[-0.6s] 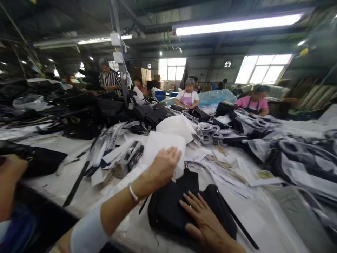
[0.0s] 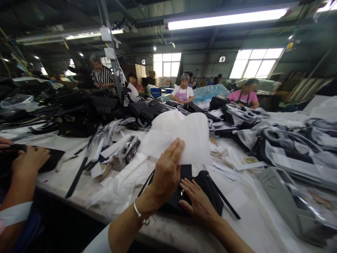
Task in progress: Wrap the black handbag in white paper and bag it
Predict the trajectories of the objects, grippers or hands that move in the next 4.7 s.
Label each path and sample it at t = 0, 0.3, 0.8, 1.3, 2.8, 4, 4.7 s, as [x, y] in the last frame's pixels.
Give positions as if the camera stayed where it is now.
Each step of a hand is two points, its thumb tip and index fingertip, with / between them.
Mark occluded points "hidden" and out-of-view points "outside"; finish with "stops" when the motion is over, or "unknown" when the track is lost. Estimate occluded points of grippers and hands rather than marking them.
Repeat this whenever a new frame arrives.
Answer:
white wrapping paper sheet: [185, 141] [181, 182] [184, 187] [179, 184] [176, 186] [182, 190] [180, 193]
left hand: [175, 160]/[183, 143] [182, 199]/[185, 188] [186, 207]/[191, 196] [191, 217]/[190, 201] [182, 193]/[179, 197] [176, 174]/[173, 174] [176, 173]/[174, 173]
right hand: [180, 203]/[179, 185] [185, 205]/[177, 202] [188, 212]/[182, 205] [187, 202]/[183, 203] [185, 196]/[185, 199] [183, 177]/[185, 180] [186, 173]/[192, 163]

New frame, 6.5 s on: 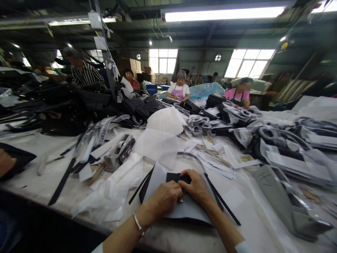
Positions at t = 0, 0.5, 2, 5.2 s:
left hand: [177, 195]/[180, 202] [184, 225]/[185, 202] [178, 215]/[182, 201] unknown
right hand: [182, 181]/[181, 177] [181, 180]/[181, 177] [181, 199]/[180, 194] [202, 154]/[201, 155]

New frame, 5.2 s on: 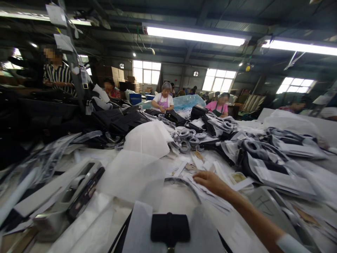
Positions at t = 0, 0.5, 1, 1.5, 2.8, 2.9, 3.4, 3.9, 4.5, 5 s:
white rectangular foam pad: hidden hidden [193, 181] outside outside outside outside stops
right hand: [196, 182]/[193, 182] [194, 160]/[197, 158] [222, 193]/[211, 184] outside outside outside outside outside unknown

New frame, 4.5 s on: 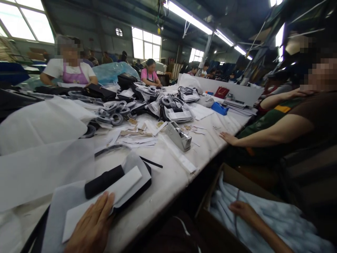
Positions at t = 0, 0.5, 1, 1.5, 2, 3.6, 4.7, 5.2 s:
black handbag: [100, 200] [100, 200] [109, 201] [105, 202] [107, 200] [99, 195] [85, 198] hidden
white wrapping paper sheet: [95, 202] [95, 202] [104, 196] [101, 199] [104, 197] [93, 190] [79, 198] hidden
white rectangular foam pad: [104, 202] [104, 202] [110, 197] [110, 196] [112, 194] [102, 187] [82, 198] hidden
white foam roll: [237, 214] [203, 205] [164, 194] [143, 190] [144, 189] hidden hidden hidden
left hand: [108, 217]/[112, 197] [106, 216]/[112, 197] [104, 211]/[111, 201] [116, 215]/[112, 197] [115, 215]/[114, 194] [102, 208]/[110, 186] [75, 225]/[90, 201] unknown

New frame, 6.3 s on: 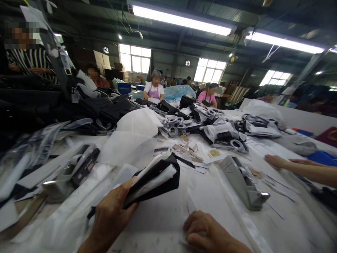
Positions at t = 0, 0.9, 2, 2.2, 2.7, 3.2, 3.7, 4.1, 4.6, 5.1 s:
black handbag: [143, 186] [143, 181] [167, 211] [168, 214] [168, 215] [168, 215] [163, 202] [163, 195] stops
white wrapping paper sheet: [126, 180] [127, 174] [165, 209] [167, 211] [167, 211] [167, 211] [163, 200] [163, 193] stops
white rectangular foam pad: [142, 172] [141, 164] [171, 215] [172, 215] [172, 214] [172, 214] [168, 202] [167, 197] stops
white foam roll: [153, 183] [147, 178] hidden hidden hidden hidden hidden hidden hidden hidden
left hand: [132, 194]/[134, 181] [132, 192]/[128, 179] [164, 236]/[173, 225] [164, 235]/[173, 225] [164, 235]/[173, 224] [165, 234]/[173, 224] [164, 219]/[171, 210] [164, 213]/[170, 204] [181, 222]/[173, 207] [178, 217]/[186, 208]
right hand: [187, 241]/[188, 249] [184, 165]/[185, 156] [193, 213]/[188, 211] [189, 177]/[179, 175] [185, 178]/[176, 178] [190, 180]/[188, 182] outside [182, 216]/[177, 203] [186, 217]/[179, 207] [192, 232]/[185, 223]

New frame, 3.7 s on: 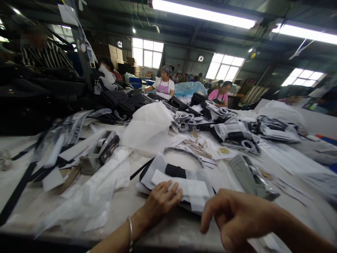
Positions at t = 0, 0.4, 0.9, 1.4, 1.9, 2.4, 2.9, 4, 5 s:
small translucent wrapping strip: [192, 183] [192, 183] [192, 183] [192, 183] [195, 239] [194, 215] [192, 193] [195, 193] [196, 191]
left hand: [176, 198]/[182, 192] [175, 194]/[181, 188] [190, 203]/[183, 191] [187, 199]/[195, 193] [186, 200]/[195, 196] [187, 203]/[194, 198] [185, 198]/[191, 194] [187, 202]/[189, 199] [188, 200]/[190, 197]
right hand: [213, 228]/[201, 224] [191, 198]/[187, 187] [195, 199]/[189, 191] [201, 211]/[195, 203] [201, 239]/[193, 233] [203, 221]/[199, 221] [198, 209]/[193, 209] [199, 220]/[196, 215] [199, 222]/[192, 218]

